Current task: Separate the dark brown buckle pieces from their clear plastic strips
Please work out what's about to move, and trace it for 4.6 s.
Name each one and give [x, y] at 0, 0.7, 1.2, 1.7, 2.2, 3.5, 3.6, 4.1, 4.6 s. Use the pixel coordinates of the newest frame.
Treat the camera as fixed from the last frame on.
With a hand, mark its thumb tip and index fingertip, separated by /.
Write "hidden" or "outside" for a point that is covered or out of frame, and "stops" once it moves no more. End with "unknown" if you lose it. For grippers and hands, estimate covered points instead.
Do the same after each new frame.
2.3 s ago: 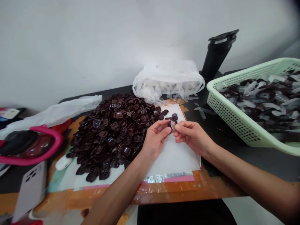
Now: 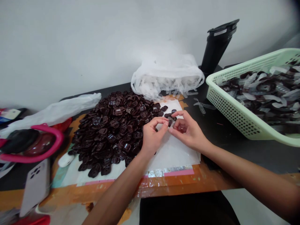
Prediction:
dark brown buckle: hidden hidden [165, 121] [165, 121] [167, 122] [172, 122] [173, 122] [176, 125] [175, 125]
clear plastic strip: hidden hidden [192, 108] hidden hidden [191, 134] [192, 134] [180, 125] [179, 126]
right hand: [170, 130]/[172, 122] [233, 92]/[211, 85] [198, 110]/[193, 105] [198, 123]/[187, 126] [192, 123]/[191, 125] [181, 126]/[186, 131] [182, 125]/[187, 130] [181, 124]/[185, 130] [181, 125]/[183, 131]

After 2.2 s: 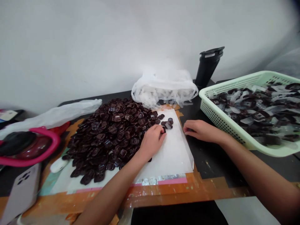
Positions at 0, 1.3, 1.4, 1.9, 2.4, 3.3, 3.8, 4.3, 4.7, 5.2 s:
dark brown buckle: [164, 130] [168, 130] [168, 130] [171, 133] [170, 133] [171, 135] stops
clear plastic strip: hidden [185, 142] [185, 142] [174, 134] [174, 134] [177, 136] [176, 136] [177, 136] [176, 136] [175, 135]
left hand: [164, 135]/[165, 133] [166, 132]/[166, 130] [167, 132]/[166, 131] [173, 137]/[170, 137] [173, 138]/[168, 135] [174, 141]/[173, 132] stops
right hand: [186, 132]/[186, 134] [176, 134]/[180, 139] [176, 133]/[181, 139] [176, 132]/[179, 139] [175, 133]/[178, 139] [176, 134]/[180, 139] [175, 136]/[179, 140] stops

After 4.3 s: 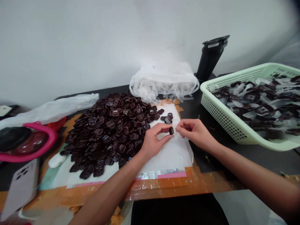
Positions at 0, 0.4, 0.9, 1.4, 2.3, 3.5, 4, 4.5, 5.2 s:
dark brown buckle: [172, 131] [172, 132] [171, 131] [171, 130] [167, 126] [170, 128] stops
left hand: [174, 137]/[173, 127] [174, 137]/[174, 129] [173, 136]/[174, 128] [173, 136]/[174, 127] [168, 129]/[167, 127] [170, 131]/[170, 128] stops
right hand: [176, 129]/[179, 134] [174, 130]/[176, 135] [175, 129]/[177, 135] [177, 128]/[178, 135] [177, 129]/[176, 117] [177, 132]/[175, 133] [177, 133]/[176, 134] stops

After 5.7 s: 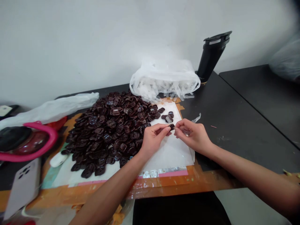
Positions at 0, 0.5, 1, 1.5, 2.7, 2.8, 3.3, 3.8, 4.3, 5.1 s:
clear plastic strip: [176, 129] [176, 129] [176, 127] [175, 127] [174, 128] [174, 127] [174, 129] [175, 129] [173, 125] [172, 124]
left hand: [172, 129]/[172, 128] [172, 129]/[173, 128] [173, 133]/[173, 128] [173, 132]/[174, 126] [174, 132]/[171, 122] [174, 133]/[171, 122] [174, 132]/[170, 121] [174, 134]/[172, 122] [173, 133]/[169, 123] [174, 132]/[171, 128]
right hand: [177, 130]/[177, 131] [177, 130]/[177, 130] [177, 127]/[176, 126] [176, 128]/[175, 125] [178, 128]/[176, 128] [178, 128]/[175, 128] [178, 130]/[175, 130] [178, 131]/[176, 132] [176, 130]/[174, 123] [176, 130]/[175, 124]

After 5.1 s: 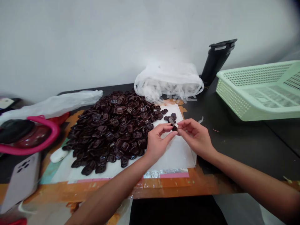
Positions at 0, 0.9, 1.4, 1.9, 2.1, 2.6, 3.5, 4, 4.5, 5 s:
left hand: [177, 133]/[174, 129] [177, 134]/[174, 128] [177, 133]/[174, 129] [175, 133]/[173, 128] [175, 132]/[172, 127] [173, 132]/[174, 130] [175, 133]/[173, 129] [174, 133]/[174, 131] [171, 132]/[173, 133] [171, 134]/[173, 135]
right hand: [179, 131]/[179, 126] [179, 131]/[180, 129] [178, 132]/[179, 132] [176, 132]/[180, 132] [177, 131]/[178, 127] [176, 132]/[175, 126] [177, 131]/[176, 123] [178, 131]/[174, 124] [178, 134]/[173, 131] [176, 133]/[173, 134]

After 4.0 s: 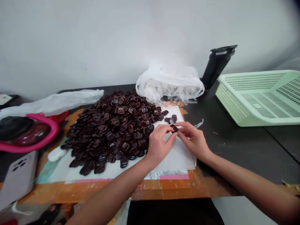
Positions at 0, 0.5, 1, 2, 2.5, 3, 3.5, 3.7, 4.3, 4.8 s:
dark brown buckle: [174, 129] [172, 129] [173, 131] [178, 134] [179, 135] [175, 131] [176, 129] [178, 130] [178, 129] [177, 133]
clear plastic strip: [174, 127] hidden hidden [179, 131] [182, 131] [178, 130] [177, 131] [178, 132] [177, 130] [176, 132]
left hand: [175, 134]/[175, 132] [172, 133]/[174, 134] [172, 135]/[174, 136] [179, 135]/[176, 130] [179, 136]/[178, 132] [175, 131]/[175, 126] [174, 130]/[173, 127] [176, 133]/[175, 130] [178, 135]/[176, 132] [176, 132]/[176, 134]
right hand: [179, 133]/[175, 126] [179, 136]/[174, 132] [177, 135]/[174, 136] [182, 132]/[183, 133] [186, 126]/[186, 128] [183, 127]/[181, 129] [180, 131]/[180, 133] [180, 133]/[182, 135] [181, 131]/[181, 133] [178, 134]/[178, 131]

